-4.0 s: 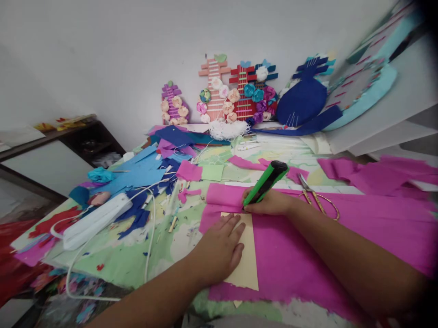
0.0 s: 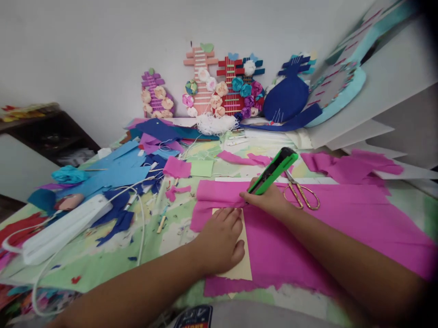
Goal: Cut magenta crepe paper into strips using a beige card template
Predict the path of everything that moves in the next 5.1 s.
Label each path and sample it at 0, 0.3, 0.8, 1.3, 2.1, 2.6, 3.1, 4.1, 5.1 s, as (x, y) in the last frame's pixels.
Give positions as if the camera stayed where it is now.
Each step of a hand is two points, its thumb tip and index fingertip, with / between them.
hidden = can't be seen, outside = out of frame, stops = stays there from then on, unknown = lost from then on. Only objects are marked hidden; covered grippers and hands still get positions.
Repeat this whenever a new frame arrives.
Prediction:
green and black utility knife: (272, 171) (269, 174) (263, 177) (260, 177) (261, 180) (263, 178) (269, 180) (276, 188) (279, 190)
right hand: (242, 194)/(252, 196) (240, 198)/(252, 200) (238, 201)/(252, 203) (237, 202)/(250, 205) (239, 206)/(251, 209) (238, 206)/(249, 208) (240, 202)/(253, 204) (241, 212)/(255, 214) (243, 214)/(255, 213)

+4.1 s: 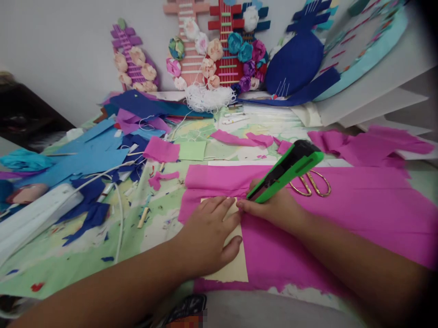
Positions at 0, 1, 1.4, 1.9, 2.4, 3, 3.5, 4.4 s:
green and black utility knife: (284, 172) (287, 174) (287, 169) (292, 171) (293, 167) (283, 176) (290, 171) (291, 172)
right hand: (238, 202)/(256, 204) (240, 205)/(255, 202) (240, 204)/(255, 203) (240, 207)/(257, 205) (241, 206)/(257, 204) (239, 212)/(256, 210) (242, 209)/(257, 206) (242, 214)/(260, 210)

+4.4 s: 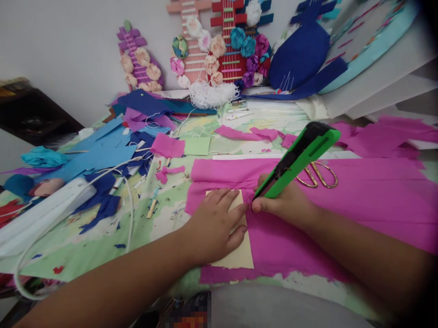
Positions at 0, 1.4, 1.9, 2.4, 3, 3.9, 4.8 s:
green and black utility knife: (296, 161) (289, 171) (298, 171) (299, 179) (313, 170) (295, 184) (291, 172)
left hand: (244, 227)/(247, 206) (247, 237)/(247, 206) (246, 238)/(245, 211) (245, 237)/(244, 214) (247, 237)/(245, 209) (244, 240)/(243, 225) (244, 240)/(244, 217)
right hand: (247, 204)/(265, 200) (246, 206)/(264, 210) (246, 208)/(267, 210) (246, 212)/(266, 215) (249, 206)/(267, 207) (245, 217)/(263, 219) (245, 218)/(266, 217)

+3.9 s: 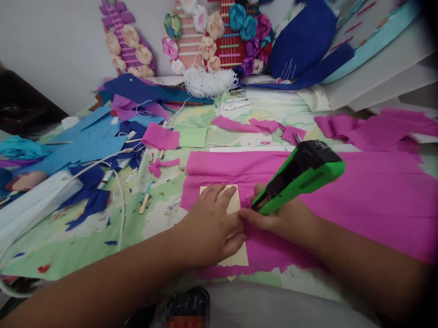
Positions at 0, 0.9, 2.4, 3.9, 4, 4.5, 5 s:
green and black utility knife: (298, 178) (294, 165) (292, 172) (282, 183) (283, 187) (283, 184) (288, 180)
left hand: (242, 234)/(241, 219) (242, 234)/(243, 212) (243, 233)/(247, 209) (243, 237)/(247, 208) (243, 238)/(247, 209) (245, 240)/(246, 215) (249, 264)/(241, 251)
right hand: (244, 212)/(262, 213) (244, 213)/(266, 212) (243, 222)/(254, 216) (244, 243)/(257, 227) (243, 246)/(253, 228) (244, 236)/(252, 224) (247, 228)/(261, 219)

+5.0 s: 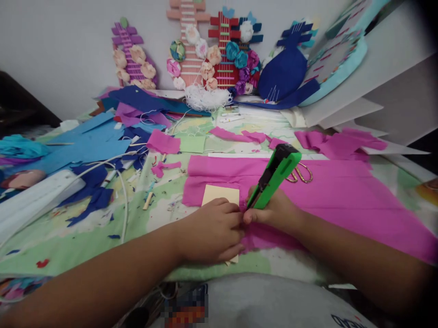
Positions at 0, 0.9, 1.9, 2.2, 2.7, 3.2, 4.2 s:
green and black utility knife: (273, 177) (273, 187) (281, 183) (282, 185) (296, 179) (284, 188) (298, 181)
left hand: (243, 247)/(236, 239) (245, 250)/(239, 242) (244, 254)/(239, 243) stops
right hand: (241, 216)/(253, 210) (240, 227)/(253, 223) (246, 225)/(258, 224) (244, 232)/(254, 226) (250, 225)/(259, 221) (244, 239)/(256, 231) (249, 228)/(260, 222)

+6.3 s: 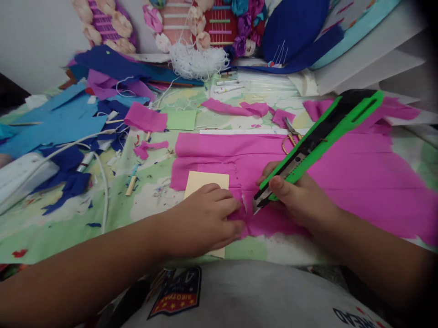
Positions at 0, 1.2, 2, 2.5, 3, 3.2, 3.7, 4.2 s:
green and black utility knife: (316, 146) hidden hidden (387, 139) stops
gold-handled scissors: (292, 138) (292, 138) (298, 130) (261, 165) (235, 200) (211, 192) (197, 169) (200, 164)
beige card template: (206, 205) (199, 198) (201, 198) (207, 218) (200, 229) stops
left hand: (240, 235)/(240, 228) (239, 238)/(236, 239) (247, 230)/(253, 226) (231, 199)/(232, 196) (217, 188)/(230, 176) (213, 178)/(222, 165) (195, 169)/(185, 119) (212, 191)/(193, 97)

